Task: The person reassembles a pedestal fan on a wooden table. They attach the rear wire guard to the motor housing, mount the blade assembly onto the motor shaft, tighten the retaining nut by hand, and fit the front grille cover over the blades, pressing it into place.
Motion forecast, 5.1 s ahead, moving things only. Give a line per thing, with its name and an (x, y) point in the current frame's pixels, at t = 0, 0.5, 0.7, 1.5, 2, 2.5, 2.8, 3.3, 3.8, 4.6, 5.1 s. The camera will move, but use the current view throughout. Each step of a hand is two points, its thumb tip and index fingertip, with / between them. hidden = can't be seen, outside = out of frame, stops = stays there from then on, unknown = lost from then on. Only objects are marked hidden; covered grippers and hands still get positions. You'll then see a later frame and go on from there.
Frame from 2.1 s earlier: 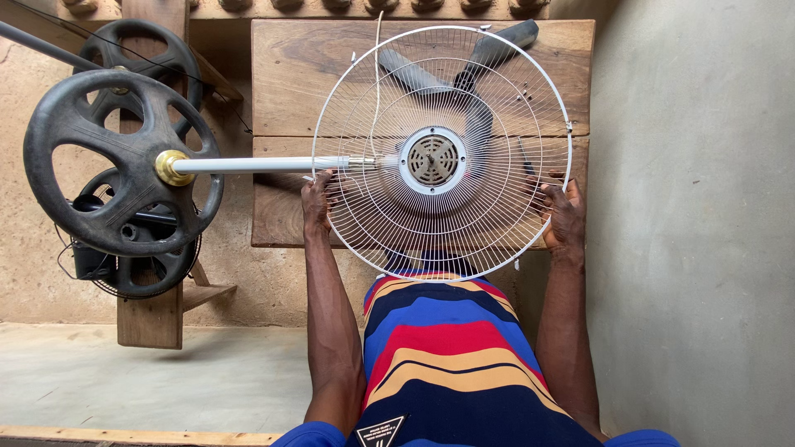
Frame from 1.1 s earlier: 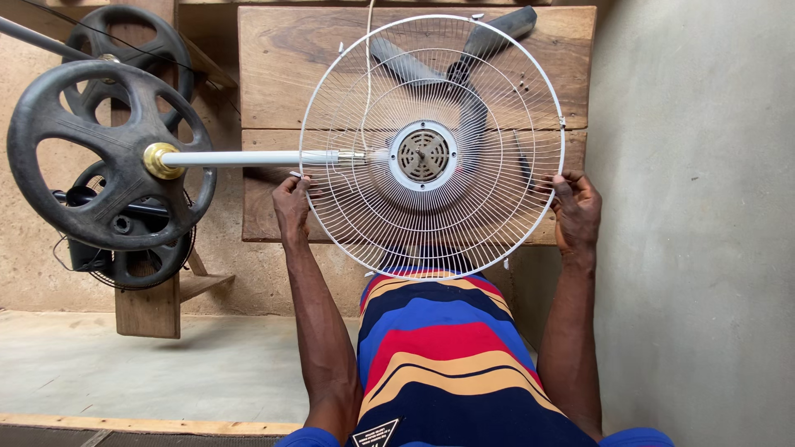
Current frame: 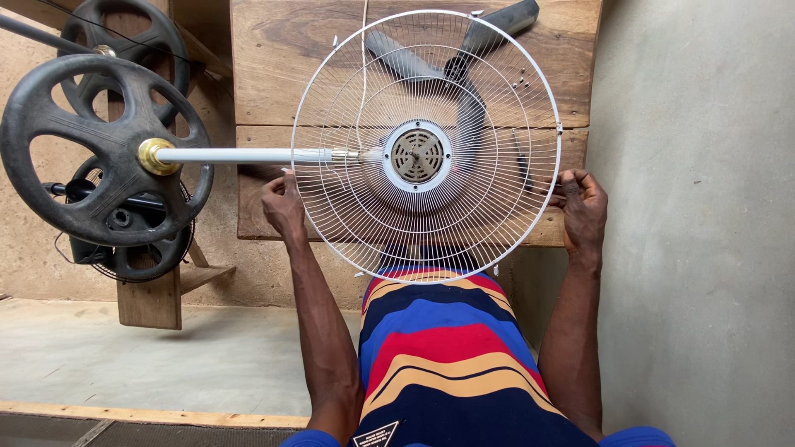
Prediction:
small metal screws: (520, 78) (536, 79) (542, 79) (567, 81) (491, 111) (396, 149) (363, 173) (369, 175) (378, 177) (405, 153) (410, 155)
left hand: (289, 174)/(283, 184) (433, 98)/(426, 103) (459, 84)/(450, 91) (397, 94)/(392, 102) (383, 113)/(380, 118) (377, 127)/(403, 129) (360, 151)/(378, 155) (363, 147)/(386, 154) (370, 157)/(376, 162) (403, 153)/(406, 148) (419, 172)/(410, 149)
right hand: (566, 174)/(560, 177) (549, 95)/(555, 85) (528, 62)/(534, 45) (575, 64)/(574, 58) (569, 53)/(567, 59) (408, 162)/(415, 157) (355, 180)/(356, 173) (360, 189)/(365, 175) (383, 183)/(389, 178) (429, 160)/(434, 157) (434, 155)/(438, 154)

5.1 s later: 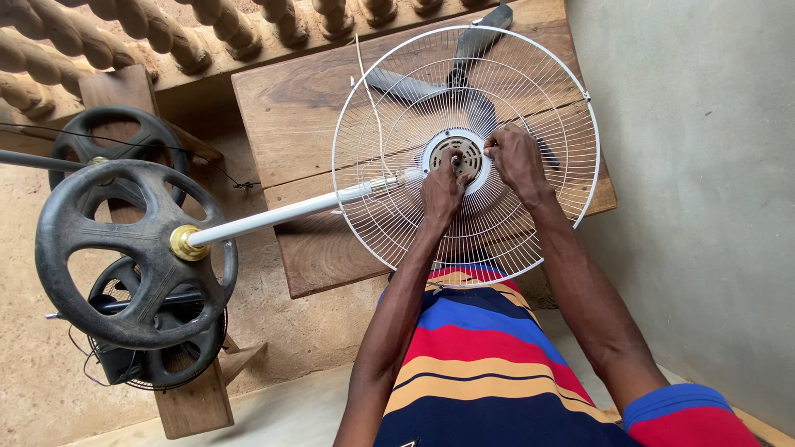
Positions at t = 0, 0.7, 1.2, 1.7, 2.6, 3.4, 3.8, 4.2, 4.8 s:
small metal screws: (455, 161) hidden hidden hidden hidden hidden hidden hidden (418, 180)
left hand: (471, 173)/(457, 154) (473, 175)/(457, 154) (475, 177)/(457, 156) (473, 178)/(456, 156) (472, 178)/(456, 156) (472, 177)/(457, 154) (474, 177)/(457, 156) (472, 177)/(457, 155) (405, 159)/(433, 155)
right hand: (486, 150)/(489, 149) (484, 155)/(487, 153) (480, 156)/(490, 156) (480, 157)/(490, 160) (481, 160)/(489, 163) (480, 161)/(490, 159) (484, 158)/(492, 158) (478, 163)/(492, 157) (425, 185)/(432, 179)

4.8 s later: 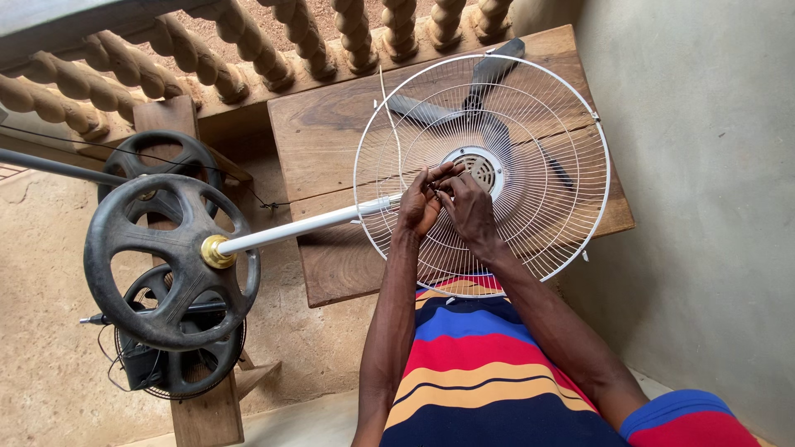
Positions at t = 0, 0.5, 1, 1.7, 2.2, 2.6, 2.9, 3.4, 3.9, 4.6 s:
left hand: (422, 169)/(448, 166) (430, 178)/(442, 174) (459, 187)/(457, 182) (455, 187)/(457, 181) (454, 189)/(456, 180) (454, 188)/(457, 181) (455, 188)/(457, 180) (454, 188)/(458, 180) (437, 166)/(451, 163) (439, 182)/(453, 172)
right hand: (441, 194)/(447, 188) (465, 144)/(470, 146) (456, 152)/(466, 151) (456, 152)/(460, 149) (459, 150)/(458, 147) (457, 152)/(464, 150) (457, 150)/(460, 145) (451, 150)/(462, 146) (452, 147)/(468, 144) (445, 194)/(453, 187)

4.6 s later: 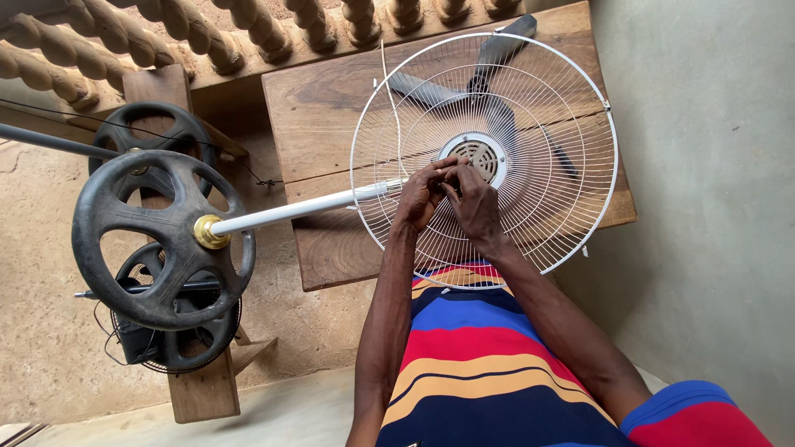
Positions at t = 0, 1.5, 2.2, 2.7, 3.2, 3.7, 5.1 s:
left hand: (438, 171)/(453, 161) (472, 195)/(466, 190) (473, 194)/(465, 189) (469, 191)/(465, 188) (470, 193)/(466, 189) (470, 194)/(466, 190) (455, 181)/(453, 181)
right hand: (444, 184)/(452, 177) (480, 193)/(486, 192) (476, 195)/(484, 193) (476, 196)/(474, 176) (481, 197)/(481, 195) (476, 196)/(484, 194) (474, 199)/(482, 196)

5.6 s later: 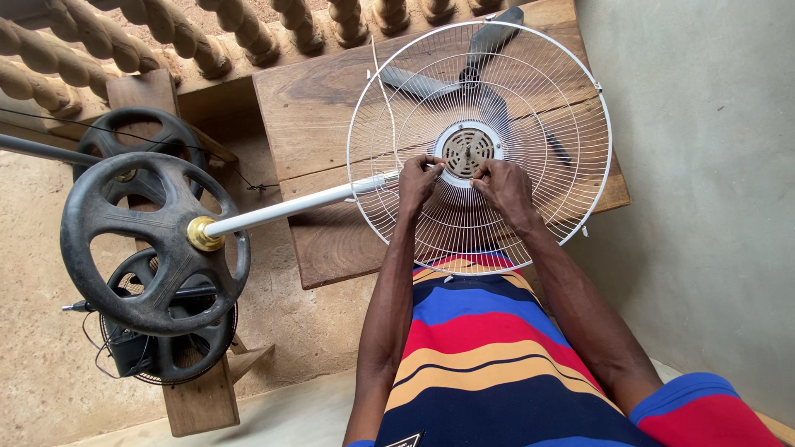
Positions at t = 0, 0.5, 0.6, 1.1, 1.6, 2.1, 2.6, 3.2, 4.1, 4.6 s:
left hand: (440, 165)/(440, 166) (435, 163)/(434, 162) (432, 162)/(432, 160) (417, 160)/(428, 146) (424, 152)/(437, 136) (373, 155)/(375, 146) (353, 166)/(343, 165) (355, 176)/(350, 171) (354, 173)/(351, 168) (356, 169)/(349, 165)
right hand: (472, 183)/(480, 181) (468, 183)/(483, 180) (469, 181)/(477, 173) (471, 178)/(483, 176) (428, 168)/(432, 163) (440, 157)/(444, 161) (437, 162)/(442, 163) (436, 157)/(441, 162) (433, 155)/(437, 155) (438, 153)/(445, 159)

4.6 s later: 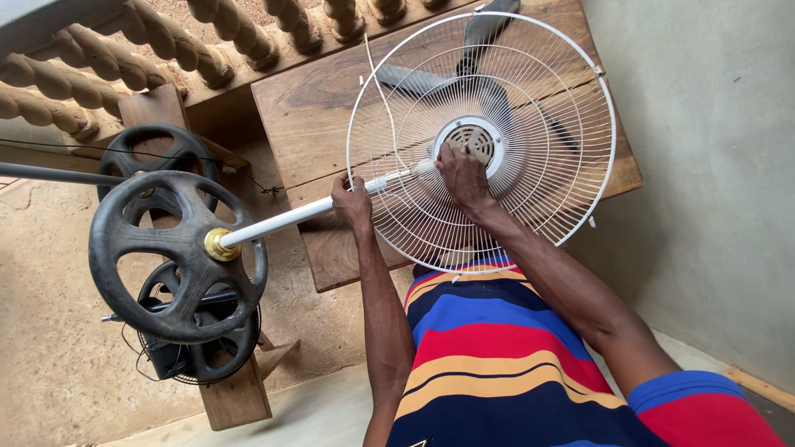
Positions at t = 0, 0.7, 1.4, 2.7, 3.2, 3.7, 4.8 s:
black-handled screwdriver: (563, 134) (603, 107) (652, 73) (532, 118) (512, 120) hidden hidden
left hand: (356, 178)/(350, 174) (458, 153)/(450, 153) (448, 160)/(439, 152) (461, 157)/(434, 151) (517, 168)/(467, 130) (510, 167)/(470, 131) (489, 192)/(471, 139)
right hand: (436, 155)/(444, 161) (599, 118)/(604, 112) (667, 61)/(657, 60) (515, 119)/(528, 117) (504, 128)/(504, 114) (506, 131)/(508, 122) (503, 137)/(508, 116)

